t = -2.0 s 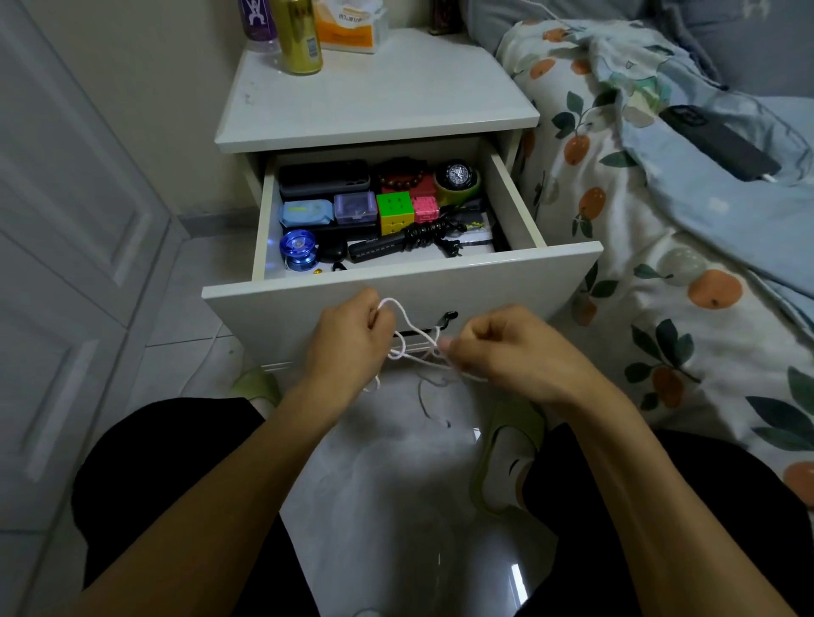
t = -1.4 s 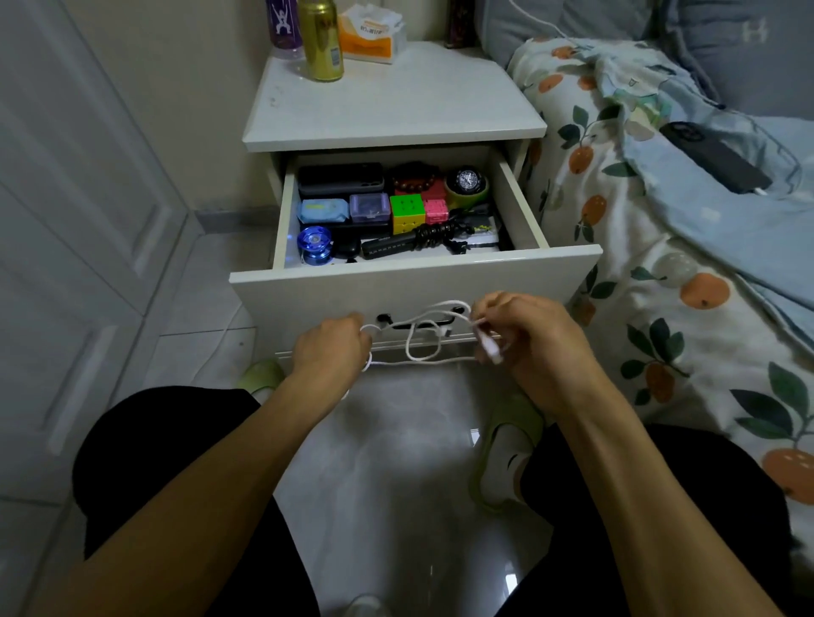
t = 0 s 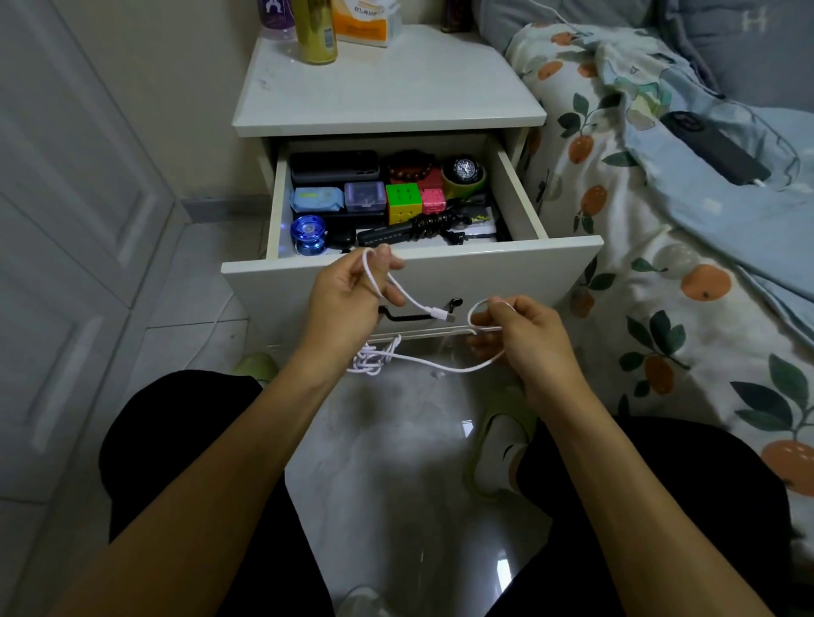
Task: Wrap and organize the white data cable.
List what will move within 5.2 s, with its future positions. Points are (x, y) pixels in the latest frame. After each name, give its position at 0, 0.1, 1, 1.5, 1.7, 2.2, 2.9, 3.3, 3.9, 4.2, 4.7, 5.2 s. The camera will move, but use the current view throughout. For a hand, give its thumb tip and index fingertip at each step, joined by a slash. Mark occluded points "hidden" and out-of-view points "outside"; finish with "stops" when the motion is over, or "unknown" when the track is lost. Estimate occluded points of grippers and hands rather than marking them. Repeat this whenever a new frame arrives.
white data cable: (388, 354) (384, 356) (411, 345) (428, 331) (429, 329) (427, 326) (424, 326) (426, 330) (426, 336) (426, 336) (414, 349) (393, 356)
left hand: (380, 246)/(400, 263) (379, 260)/(394, 282) (389, 324)/(393, 286) (409, 317)/(412, 293) (421, 314)/(429, 317) (420, 317)/(424, 313) (404, 319)/(419, 314) (405, 315)/(423, 312) (424, 331)/(426, 328) (425, 319)/(433, 317) (437, 310)/(423, 322) (403, 285)/(395, 312)
right hand: (492, 300)/(478, 317) (498, 299)/(483, 319) (439, 333)/(429, 336) (449, 308)/(444, 320) (452, 308)/(447, 316) (438, 316)/(444, 334) (446, 316)/(448, 331) (455, 311)/(454, 328) (447, 316)/(445, 311) (436, 326)/(430, 314) (459, 302)/(457, 317) (453, 297)/(461, 318)

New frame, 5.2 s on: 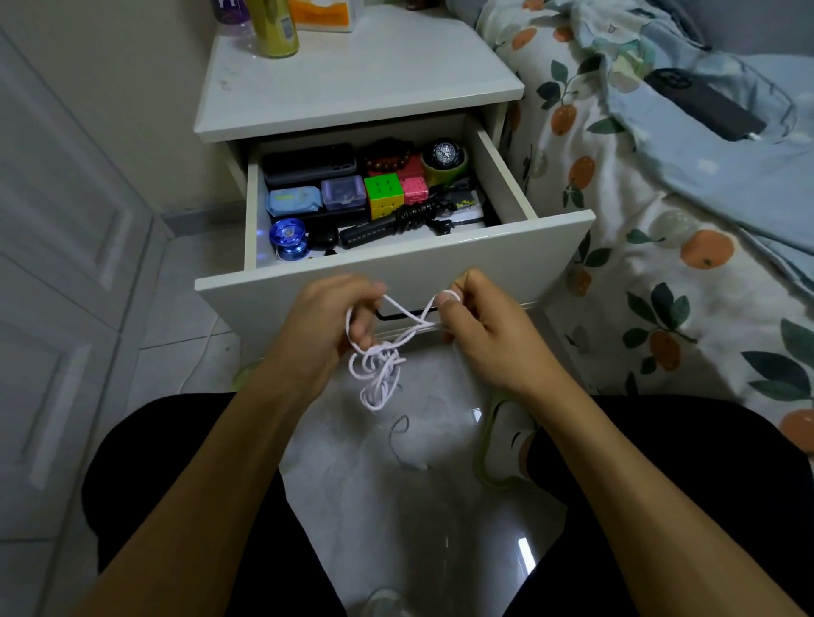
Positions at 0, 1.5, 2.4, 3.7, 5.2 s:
white data cable: (382, 361) (411, 337) (413, 318) (416, 328) (376, 248)
left hand: (385, 285)/(379, 315) (410, 347)/(403, 302) (399, 317)/(407, 316) (409, 312)/(416, 298) (348, 232)/(361, 229)
right hand: (440, 292)/(451, 313) (446, 297)/(449, 314) (450, 306)/(433, 307) (425, 332)/(432, 328) (399, 230)/(405, 240)

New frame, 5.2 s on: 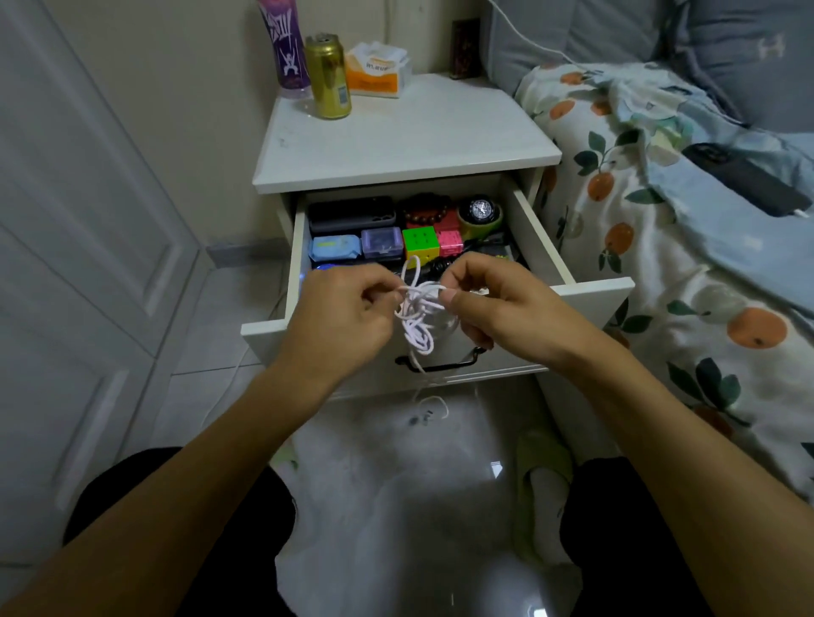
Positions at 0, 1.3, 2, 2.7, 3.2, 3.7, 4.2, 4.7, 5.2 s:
white data cable: (418, 307) (446, 326) (460, 324) (496, 315) (466, 335) (450, 330) (459, 345) (434, 338) (449, 355)
left hand: (392, 290)/(405, 287) (401, 287)/(412, 277) (412, 286)/(438, 283) (372, 285)/(392, 279) (440, 355)/(446, 338) (423, 335)/(438, 321) (439, 339)/(445, 325) (422, 335)/(432, 326) (430, 345)/(447, 341)
right hand: (443, 293)/(447, 302) (462, 305)/(467, 318) (483, 305)/(486, 316) (513, 296)/(503, 316) (476, 315)/(474, 332) (462, 321)/(455, 317) (452, 340)/(461, 327) (460, 327)/(462, 327) (474, 341)/(470, 347)

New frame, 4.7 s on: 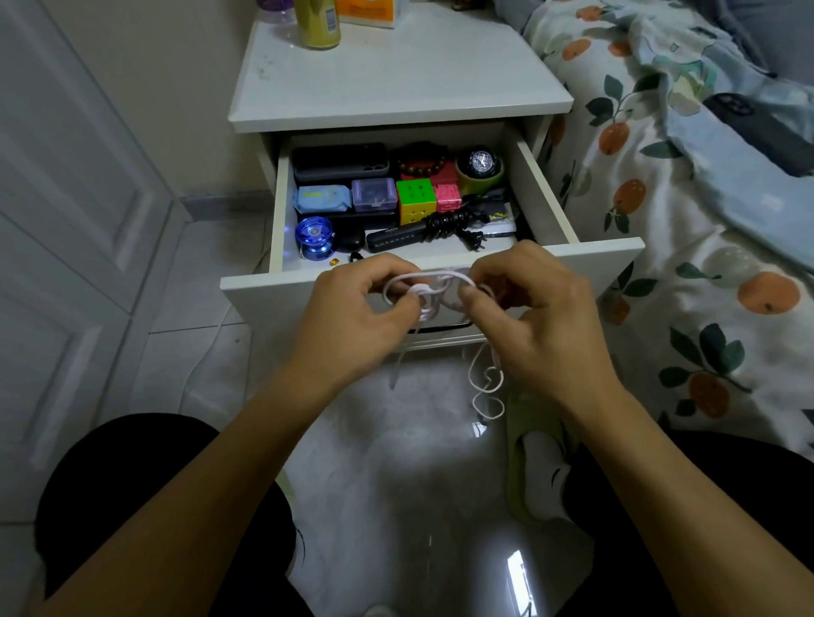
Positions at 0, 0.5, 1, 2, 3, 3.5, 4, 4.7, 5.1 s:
white data cable: (434, 298) (449, 317) (447, 302) (438, 301) (439, 330) (444, 331) (453, 330) (464, 319) (449, 313)
left hand: (421, 295)/(432, 285) (427, 307)/(448, 301) (412, 289)/(434, 288) (437, 293)/(438, 251) (439, 306)/(459, 276) (432, 299)/(453, 284) (410, 287)/(425, 293) (372, 280)/(383, 271) (396, 289)/(404, 296)
right hand: (463, 287)/(464, 287) (475, 303)/(472, 309) (462, 336)/(514, 365) (460, 294)/(449, 291) (446, 322)/(452, 321) (452, 311)/(455, 316) (466, 300)/(468, 313) (463, 304)/(462, 314) (453, 306)/(451, 317)

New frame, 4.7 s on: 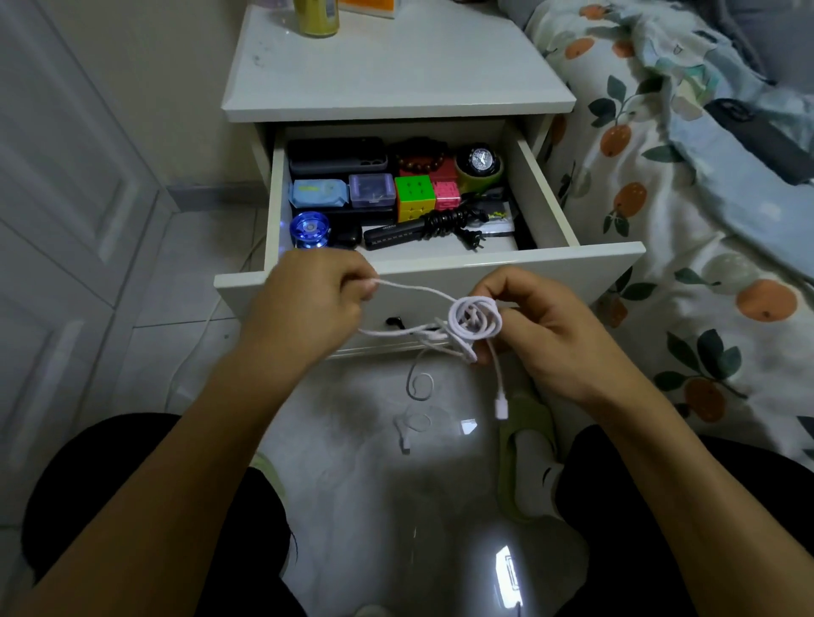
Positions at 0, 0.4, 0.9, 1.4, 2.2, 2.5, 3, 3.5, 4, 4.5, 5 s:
white data cable: (469, 322) (455, 316) (437, 325) (461, 307) (484, 323) (456, 312) (456, 313) (439, 327) (399, 304) (418, 364) (433, 329)
left hand: (374, 279)/(386, 270) (400, 289)/(408, 296) (412, 300)/(429, 298) (411, 287)/(432, 281) (380, 281)/(398, 277) (390, 309)/(403, 306) (427, 327)/(437, 318) (397, 316)/(408, 310) (365, 287)/(375, 289) (408, 330)/(417, 330) (411, 305)/(414, 293)
right hand: (470, 307)/(469, 317) (460, 309)/(457, 320) (455, 321)/(453, 334) (480, 309)/(454, 311) (489, 314)/(471, 324) (473, 299)/(472, 315) (471, 305)/(467, 320) (473, 333)/(474, 344) (487, 315)/(492, 336) (449, 383)/(434, 311) (439, 306)/(446, 303)

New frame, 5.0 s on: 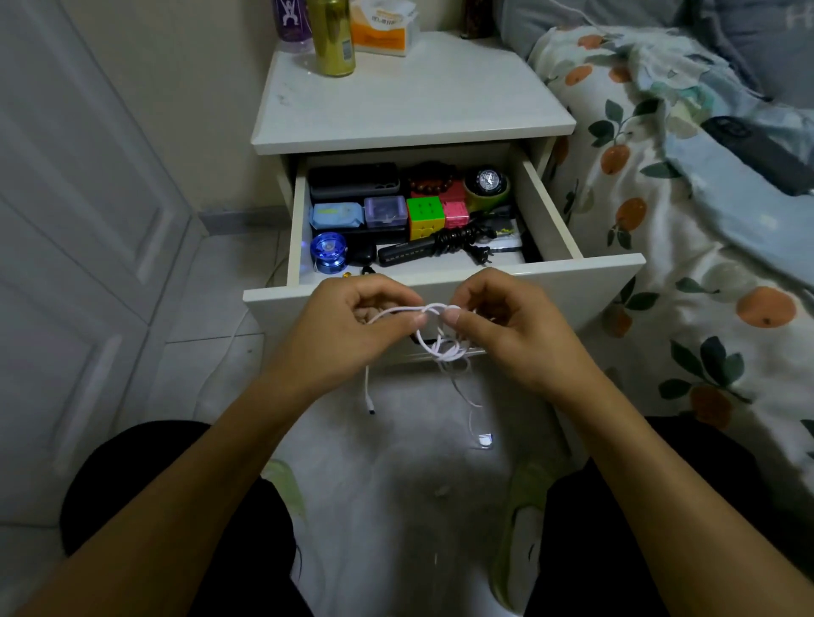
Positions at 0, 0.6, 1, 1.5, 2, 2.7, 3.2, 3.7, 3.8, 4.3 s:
white data cable: (441, 335) (426, 331) (428, 338) (443, 345) (449, 354) (432, 356) (441, 352) (434, 353) (441, 347) (449, 364)
left hand: (421, 313)/(424, 302) (404, 313)/(413, 305) (405, 321)/(420, 321) (423, 342)/(440, 332) (449, 355)/(456, 338) (411, 321)/(413, 319) (441, 340)/(436, 335) (408, 329)/(410, 326) (412, 334)/(414, 330) (424, 342)/(428, 346)
right hand: (446, 314)/(453, 311) (441, 322)/(434, 313) (440, 318)/(426, 317) (459, 327)/(452, 324) (473, 338)/(463, 320) (451, 339)/(434, 327) (452, 338)/(465, 341) (461, 327)/(465, 342) (465, 321)/(465, 335) (474, 312)/(475, 345)

